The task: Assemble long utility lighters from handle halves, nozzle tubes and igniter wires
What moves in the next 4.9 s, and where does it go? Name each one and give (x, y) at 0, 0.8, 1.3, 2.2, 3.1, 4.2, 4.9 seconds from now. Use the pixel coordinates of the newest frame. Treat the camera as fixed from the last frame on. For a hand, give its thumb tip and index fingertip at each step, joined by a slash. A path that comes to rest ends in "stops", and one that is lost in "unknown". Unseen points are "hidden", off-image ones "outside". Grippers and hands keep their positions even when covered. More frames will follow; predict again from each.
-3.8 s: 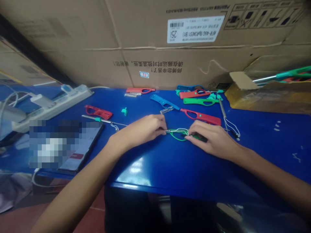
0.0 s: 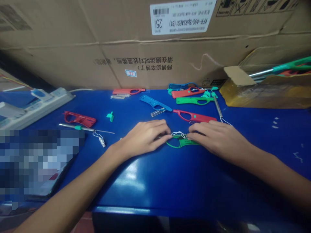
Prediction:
metal nozzle tube with teal collar and white wires: (165, 136) (162, 137) (165, 136) (165, 137) (165, 139) (165, 138) (154, 141)
left hand: (171, 137)/(169, 136) (172, 136)/(168, 135) (173, 137)/(169, 134) (175, 137)/(171, 132) (175, 137)/(171, 132) (174, 137)/(170, 133) (182, 144)/(183, 139)
right hand: (197, 134)/(190, 138) (187, 139)/(189, 134) (184, 138)/(184, 133) (189, 137)/(186, 137) (188, 139)/(187, 141) (198, 146)/(190, 140) (191, 144)/(185, 142)

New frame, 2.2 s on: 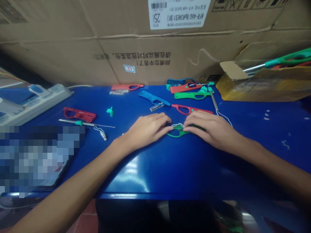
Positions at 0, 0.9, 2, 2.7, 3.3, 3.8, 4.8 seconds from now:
green lighter handle half: (183, 131) (183, 132) (185, 131) (183, 132) (188, 131) stops
metal nozzle tube with teal collar and white wires: (164, 127) (164, 130) (164, 129) (154, 131) (162, 130) (165, 130) (166, 129)
left hand: (173, 130)/(170, 125) (173, 129)/(170, 126) (173, 129)/(168, 126) (180, 135)/(181, 131) (166, 123)/(168, 122) (172, 129)/(171, 128) (169, 131)/(171, 129)
right hand: (187, 129)/(184, 130) (186, 131)/(185, 132) (195, 137)/(188, 132) (188, 135)/(183, 134) (198, 134)/(191, 132) (196, 133)/(185, 129) (191, 133)/(184, 129)

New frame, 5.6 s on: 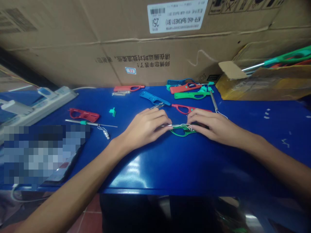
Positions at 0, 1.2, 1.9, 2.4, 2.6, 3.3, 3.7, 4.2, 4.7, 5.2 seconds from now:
green lighter handle half: (188, 130) (189, 133) (188, 135) (187, 134) (188, 135) (188, 133) (187, 134) (188, 135) stops
metal nozzle tube with teal collar and white wires: (164, 127) (166, 128) (165, 128) (164, 130) (165, 130) (166, 130) (167, 131) (167, 132) stops
left hand: (172, 128)/(170, 126) (172, 131)/(174, 129) (171, 132)/(172, 130) (170, 133)/(170, 131) (170, 132)/(170, 131) (172, 133)/(172, 132) (172, 134)/(173, 132) (172, 135)/(172, 134) (172, 136)/(172, 133) (170, 137)/(173, 135)
right hand: (191, 127)/(187, 128) (188, 130)/(184, 130) (190, 132)/(183, 126) (194, 135)/(186, 134) (191, 136)/(186, 134) (188, 132)/(181, 128) (186, 132)/(180, 131) (186, 131)/(179, 129) (185, 131)/(177, 129) (183, 133)/(176, 131)

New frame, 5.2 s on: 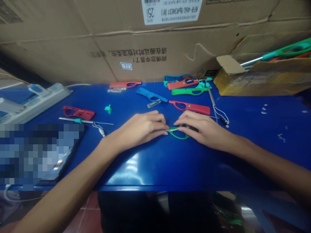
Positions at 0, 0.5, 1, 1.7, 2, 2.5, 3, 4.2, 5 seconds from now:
green lighter handle half: (186, 133) (186, 131) (186, 130) (186, 128) (186, 127) (186, 128) (187, 128) (190, 128) (191, 128)
left hand: (167, 133)/(170, 132) (166, 131)/(170, 129) (167, 130)/(171, 128) (167, 127)/(169, 127) (168, 128)/(175, 125) (168, 129)/(174, 125) (164, 128)/(176, 129) (165, 129)/(178, 126) (164, 128)/(181, 125)
right hand: (180, 129)/(173, 127) (179, 128)/(173, 126) (178, 126)/(175, 124) (182, 123)/(174, 121) (183, 122)/(175, 120) (180, 123)/(176, 123) (180, 121)/(181, 123) (184, 125)/(177, 112) (185, 120)/(179, 117)

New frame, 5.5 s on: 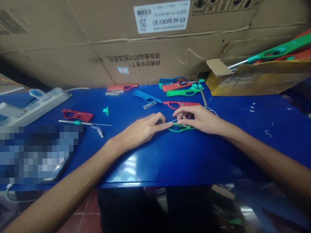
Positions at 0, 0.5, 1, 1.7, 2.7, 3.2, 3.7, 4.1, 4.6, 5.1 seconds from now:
green lighter handle half: (185, 127) (185, 127) (184, 125) (181, 127) (184, 125) (183, 125) (179, 124) stops
left hand: (157, 128)/(174, 125) (157, 127)/(176, 124) (161, 127)/(173, 123) (164, 130)/(175, 125) (166, 130)/(174, 125) (165, 130)/(174, 125) (161, 128)/(170, 123) (161, 127)/(169, 124) (161, 127)/(163, 125) (161, 127)/(162, 125)
right hand: (176, 122)/(173, 118) (177, 122)/(173, 120) (177, 119)/(173, 119) (180, 122)/(177, 125) (180, 121)/(179, 120) (189, 123)/(182, 125) (184, 123)/(177, 122) (183, 124)/(174, 123) (182, 127)/(175, 123) (178, 132)/(169, 123)

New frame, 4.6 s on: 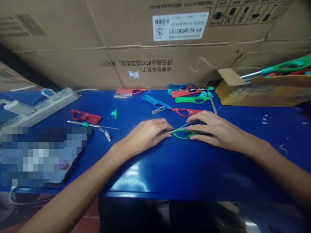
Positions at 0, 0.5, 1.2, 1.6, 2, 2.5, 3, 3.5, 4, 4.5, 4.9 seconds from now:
metal nozzle tube with teal collar and white wires: (168, 132) (168, 132) (168, 132) (166, 132) (167, 132) (166, 131) (163, 128) stops
small teal plastic trigger: (115, 114) (115, 114) (115, 114) (115, 114) (115, 114) (115, 114) (115, 114) (115, 114) (116, 113) (139, 95) (164, 116)
left hand: (171, 135)/(173, 132) (171, 134)/(171, 132) (170, 134)/(170, 133) (170, 135)/(170, 133) (170, 135)/(170, 133) (170, 133)/(169, 131) (165, 127)/(163, 122) (139, 110)/(134, 103) (119, 114)/(112, 116) (140, 100)/(139, 93) (162, 118)/(166, 114)
right hand: (193, 137)/(185, 131) (188, 141)/(178, 130) (188, 137)/(180, 130) (187, 138)/(184, 129) (189, 141)/(187, 129) (186, 141)/(190, 135) (186, 136)/(184, 129) (192, 135)/(186, 131) (195, 131)/(190, 128) (196, 127)/(190, 122) (195, 138)/(191, 126)

